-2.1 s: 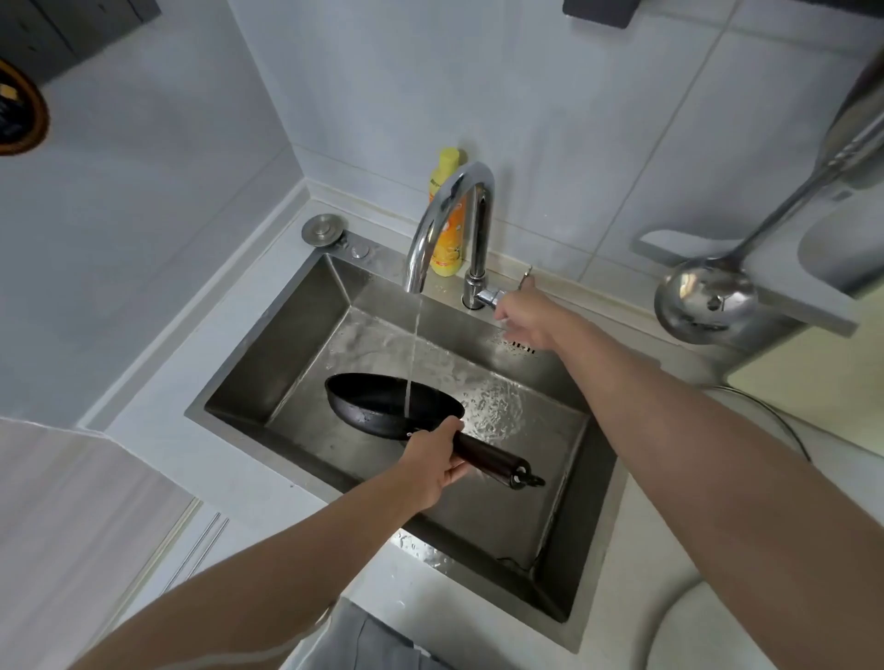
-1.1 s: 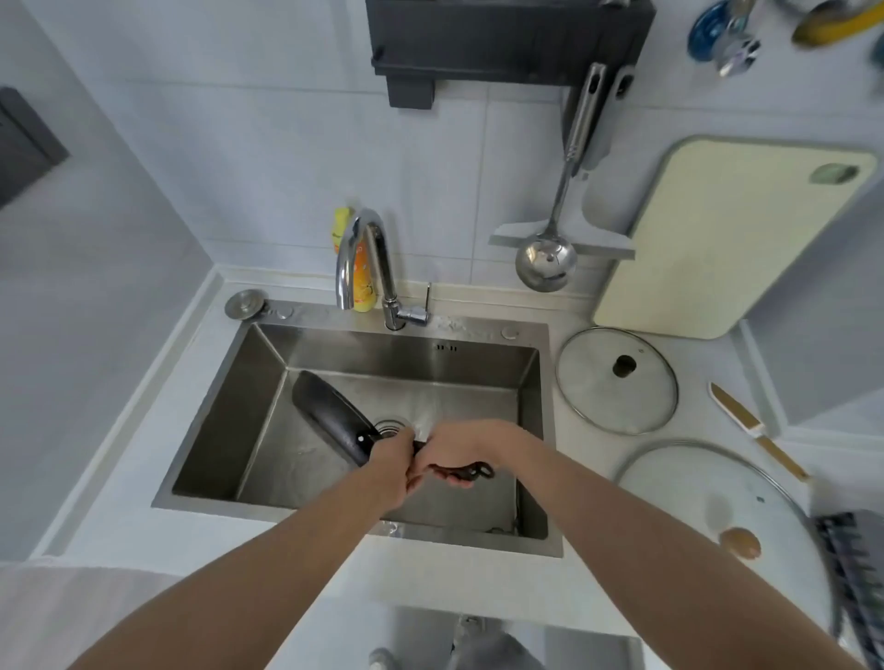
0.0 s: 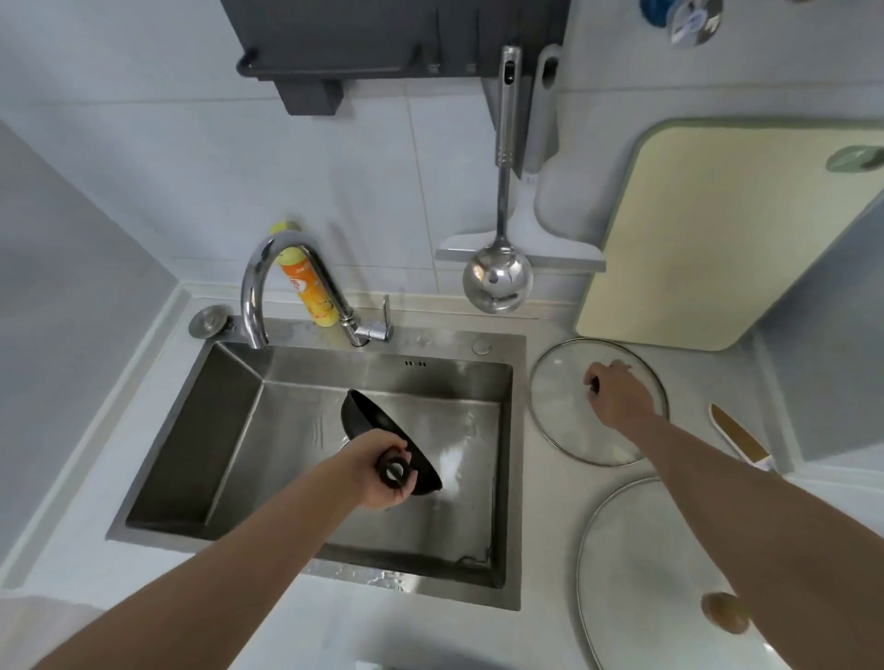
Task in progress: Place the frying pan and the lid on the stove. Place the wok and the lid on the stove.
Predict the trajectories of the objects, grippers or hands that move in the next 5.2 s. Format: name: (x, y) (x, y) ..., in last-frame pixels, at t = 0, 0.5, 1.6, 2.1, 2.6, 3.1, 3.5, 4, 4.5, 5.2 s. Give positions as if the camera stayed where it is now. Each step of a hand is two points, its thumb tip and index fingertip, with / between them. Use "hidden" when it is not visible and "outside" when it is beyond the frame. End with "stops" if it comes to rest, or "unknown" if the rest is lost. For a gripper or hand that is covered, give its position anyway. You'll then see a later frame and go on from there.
small black frying pan with dark handle: (387, 432) (368, 449) hidden hidden hidden hidden hidden hidden hidden hidden
small glass lid with dark knob: (598, 401) (539, 420) hidden hidden hidden hidden hidden hidden hidden hidden
left hand: (412, 453)/(409, 455) (395, 481)/(387, 486) unknown
right hand: (596, 389)/(591, 382) (545, 407)/(547, 397) unknown

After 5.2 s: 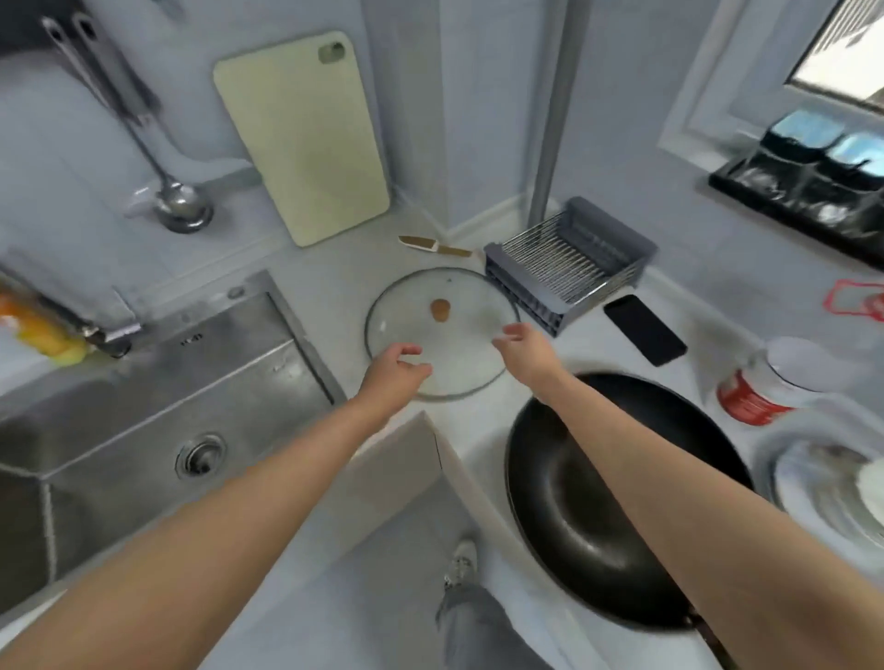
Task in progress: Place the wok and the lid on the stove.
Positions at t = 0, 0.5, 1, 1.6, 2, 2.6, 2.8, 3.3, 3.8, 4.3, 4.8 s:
large glass lid with wooden knob: (441, 332) (440, 331) (415, 314) (611, 482) (627, 487) (625, 490) (626, 489) (628, 495) (632, 511) (639, 515) (647, 576)
large black wok with wooden handle: (624, 497) (624, 497) (624, 497) (624, 497) (624, 497) (624, 497) (624, 497) (624, 497) (611, 493) (611, 492) (629, 546)
left hand: (428, 368)/(421, 354) (451, 318)/(438, 306) (429, 288)/(413, 278) (666, 470)/(648, 436) (672, 481)/(649, 449) (661, 481)/(642, 449) (663, 483)/(642, 448) (662, 488)/(639, 447) outside outside outside
right hand: (496, 339)/(503, 333) (516, 335)/(513, 331) (520, 342)/(510, 332) (770, 548)/(771, 539) (770, 560)/(771, 550) (767, 559)/(766, 557) (768, 560)/(768, 560) (764, 577)/(770, 590) outside outside outside

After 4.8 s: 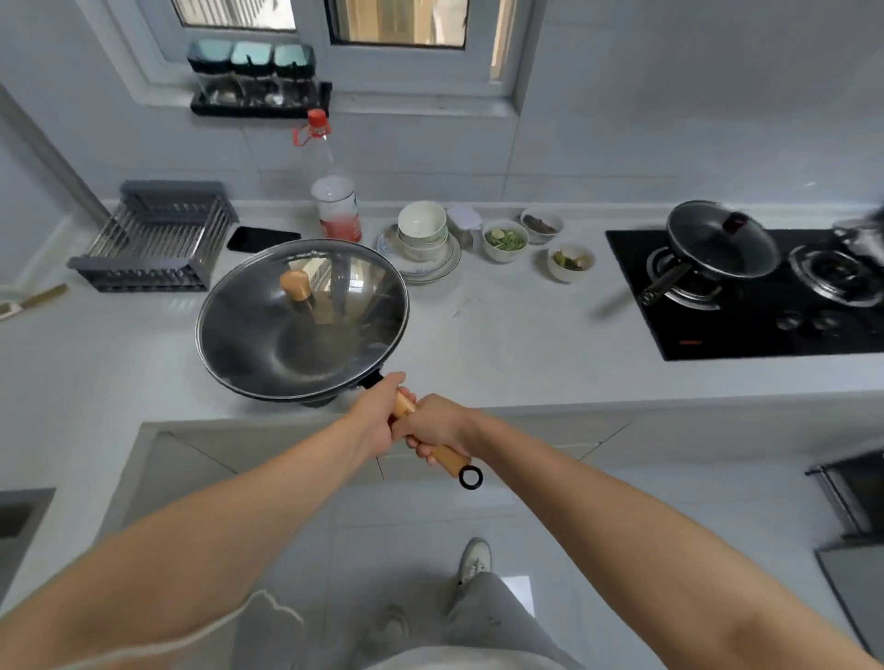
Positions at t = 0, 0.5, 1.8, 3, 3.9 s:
large glass lid with wooden knob: (303, 318) (529, 323) outside outside outside
large black wok with wooden handle: (303, 325) (527, 338) outside outside outside
left hand: (405, 377)/(405, 395) (611, 424)/(604, 450) outside outside outside
right hand: (398, 440)/(406, 436) (569, 499)/(575, 492) outside outside (879, 252)/(856, 269)

